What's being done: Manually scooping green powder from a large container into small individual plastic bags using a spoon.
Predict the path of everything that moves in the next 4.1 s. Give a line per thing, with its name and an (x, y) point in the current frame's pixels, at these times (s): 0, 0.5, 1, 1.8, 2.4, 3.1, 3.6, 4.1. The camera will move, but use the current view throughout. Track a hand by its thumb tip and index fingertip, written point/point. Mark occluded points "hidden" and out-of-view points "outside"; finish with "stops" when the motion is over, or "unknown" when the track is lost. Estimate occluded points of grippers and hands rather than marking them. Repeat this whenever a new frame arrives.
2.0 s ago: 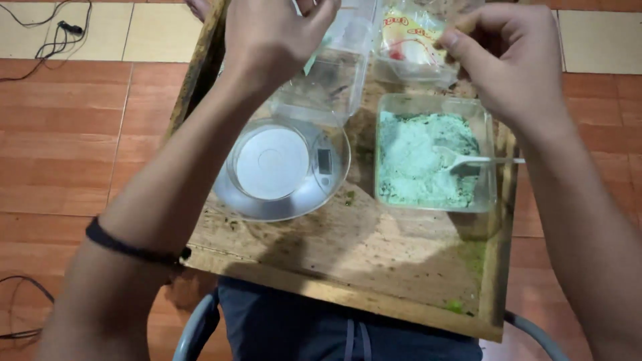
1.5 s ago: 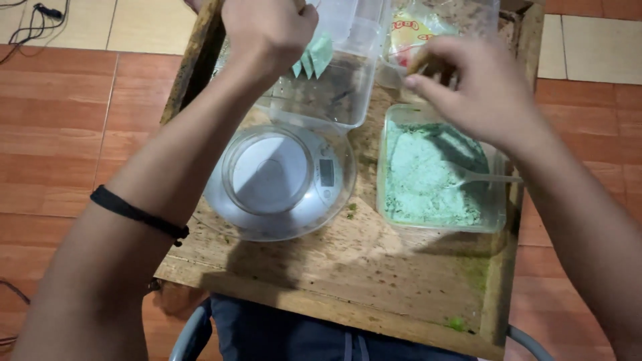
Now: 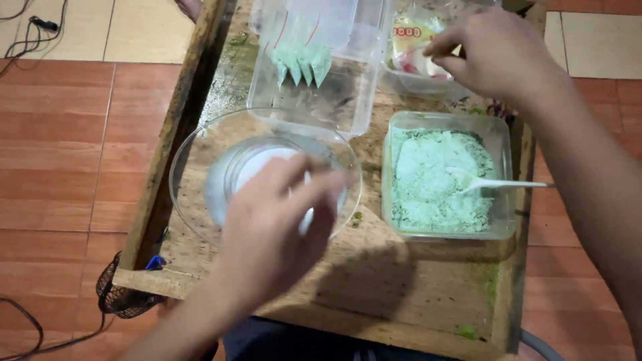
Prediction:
small clear zip bag with red seal: hidden hidden (427, 58) (394, 272) (394, 256) (409, 273) (406, 260) (406, 254)
left hand: (324, 192)/(350, 179) (339, 272)/(344, 265) (320, 284)/(324, 281) (370, 263)/(373, 259) (392, 282)/(369, 291) (392, 290)/(391, 290) (393, 280)/(384, 271) (398, 262)/(375, 270)
right hand: (441, 56)/(431, 55) (411, 62)/(412, 62) (427, 46)/(428, 47) (413, 249)/(448, 226) (388, 259)/(398, 250) (409, 263)/(414, 292) (409, 257)/(415, 268) (412, 253)/(403, 235)

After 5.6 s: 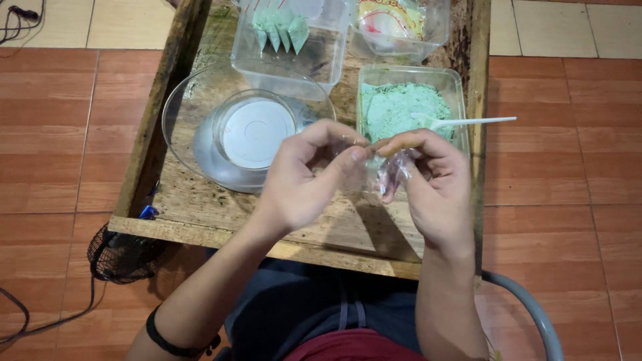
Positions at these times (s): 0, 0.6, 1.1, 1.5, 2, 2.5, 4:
small clear zip bag with red seal: (373, 172) (374, 152) (366, 179) (368, 157) (368, 151) (375, 152) (369, 149)
left hand: (362, 150)/(366, 147) (343, 139)/(335, 111) (387, 201)/(380, 144) (366, 164)/(361, 125) (357, 160)/(356, 124) (337, 150)/(339, 152) (327, 148)/(330, 155)
right hand: (390, 152)/(382, 155) (396, 142)/(404, 132) (372, 163)/(394, 138) (381, 147)/(395, 141) (381, 153)/(384, 148) (403, 148)/(407, 157) (402, 144)/(403, 151)

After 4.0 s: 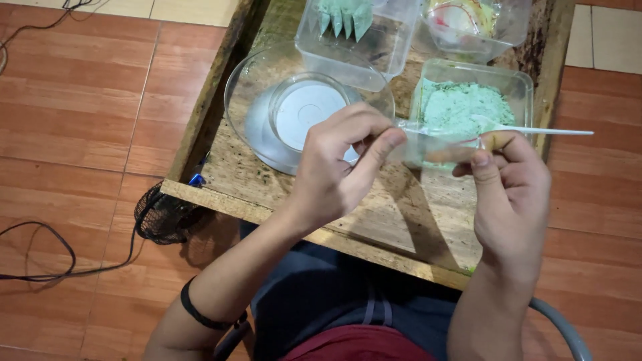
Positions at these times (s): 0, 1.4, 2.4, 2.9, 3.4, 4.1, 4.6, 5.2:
small clear zip bag with red seal: (439, 143) (433, 154) (443, 148) (431, 147) (417, 153) (410, 168) (429, 186) (428, 175)
left hand: (399, 137)/(400, 144) (400, 135)/(383, 152) (408, 151)/(404, 88) (391, 132)/(395, 137) (408, 159)/(397, 106) (440, 193)/(420, 146) (441, 221)/(436, 152) (445, 200)/(453, 157)
right hand: (474, 144)/(472, 151) (468, 150)/(463, 157) (484, 140)/(483, 152) (479, 143)/(479, 152) (451, 167)/(455, 171) (463, 164)/(471, 163) (434, 167)/(453, 159) (608, 144)/(583, 158)

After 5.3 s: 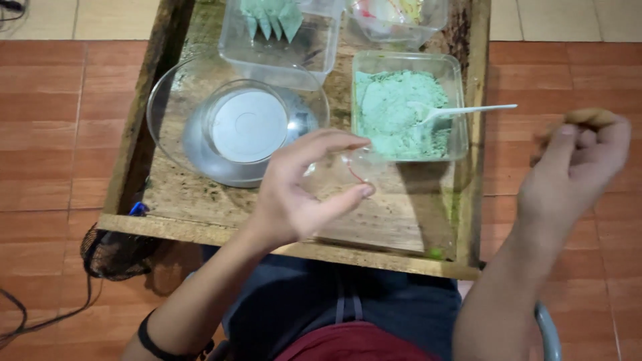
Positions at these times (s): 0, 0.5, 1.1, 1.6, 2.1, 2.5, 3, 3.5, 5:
white plastic spoon: (463, 109) (459, 94) (439, 116) (417, 94) (478, 96) (482, 128) (473, 112) (507, 120) (480, 90)
small clear zip bag with red seal: (346, 168) (341, 158) (345, 148) (357, 147) (393, 140) (389, 144) (392, 168) (396, 149) (398, 148)
left hand: (370, 187)/(368, 145) (366, 177)/(359, 133) (363, 167)/(358, 124) (372, 165)/(368, 131) (410, 173)/(409, 119) (408, 175)/(409, 126) (414, 193)/(416, 152) (416, 172)/(412, 128) (418, 175)/(419, 125)
right hand: (575, 130)/(574, 122) (452, 86)/(441, 89) (435, 117)/(408, 104) (409, 97)/(385, 92) (470, 91)/(458, 95) (472, 126)/(465, 119) (464, 106)/(451, 112) (502, 119)/(483, 119) (472, 87)/(458, 95)

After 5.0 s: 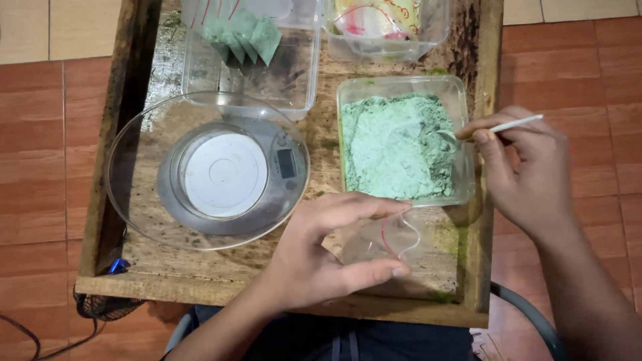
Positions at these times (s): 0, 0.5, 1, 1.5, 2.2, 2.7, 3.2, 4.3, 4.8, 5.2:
white plastic spoon: (487, 130) (509, 118) (512, 122) (479, 116) (499, 106) (535, 95) (589, 99) (503, 163) (477, 189) (500, 162)
small clear zip bag with red seal: (381, 239) (387, 192) (389, 159) (383, 143) (384, 145) (410, 142) (420, 136) (392, 133) (393, 145) (394, 154)
left hand: (405, 277)/(406, 209) (416, 228)/(402, 168) (409, 177)/(398, 139) (401, 163)/(386, 119) (398, 163)/(388, 125) (436, 158)/(413, 111) (452, 155)/(426, 104) (408, 150)/(406, 114) (413, 166)/(409, 121) (418, 178)/(414, 127)
right hand: (477, 128)/(460, 134) (501, 111)/(482, 119) (509, 117)/(487, 120) (479, 108)/(461, 111) (518, 90)/(495, 95) (561, 72)/(526, 81) outside/(606, 89) (493, 163)/(484, 166) (462, 185)/(448, 178) (501, 158)/(481, 156)

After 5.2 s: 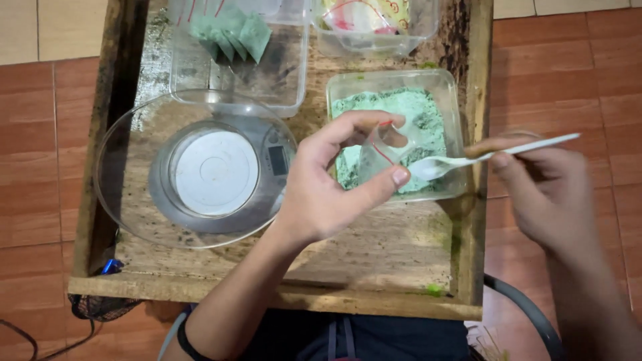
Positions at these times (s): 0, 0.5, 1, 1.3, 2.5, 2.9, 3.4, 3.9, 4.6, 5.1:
white plastic spoon: (490, 155) (497, 157) (494, 144) (506, 138) (540, 115) (555, 120) (505, 150) (516, 139) (488, 130) (523, 120)
small clear zip bag with red seal: (381, 148) (386, 152) (381, 164) (386, 166) (398, 160) (425, 150) (390, 141) (370, 134) (374, 146) (383, 152)
left hand: (405, 172)/(401, 122) (409, 171)/(403, 121) (414, 174)/(410, 126) (414, 178)/(408, 129) (422, 176)/(404, 137) (453, 169)/(433, 120) (424, 152)/(406, 104) (396, 142)/(381, 99) (403, 154)/(390, 113) (411, 164)/(401, 125)
right hand: (491, 151)/(471, 150) (494, 153)/(479, 154) (501, 135)/(489, 136) (512, 129)/(494, 130) (564, 100)/(542, 106) (529, 118)/(507, 115) (505, 144)/(485, 146) (506, 137)/(489, 138) (486, 123)/(467, 130) (542, 108)/(522, 112)

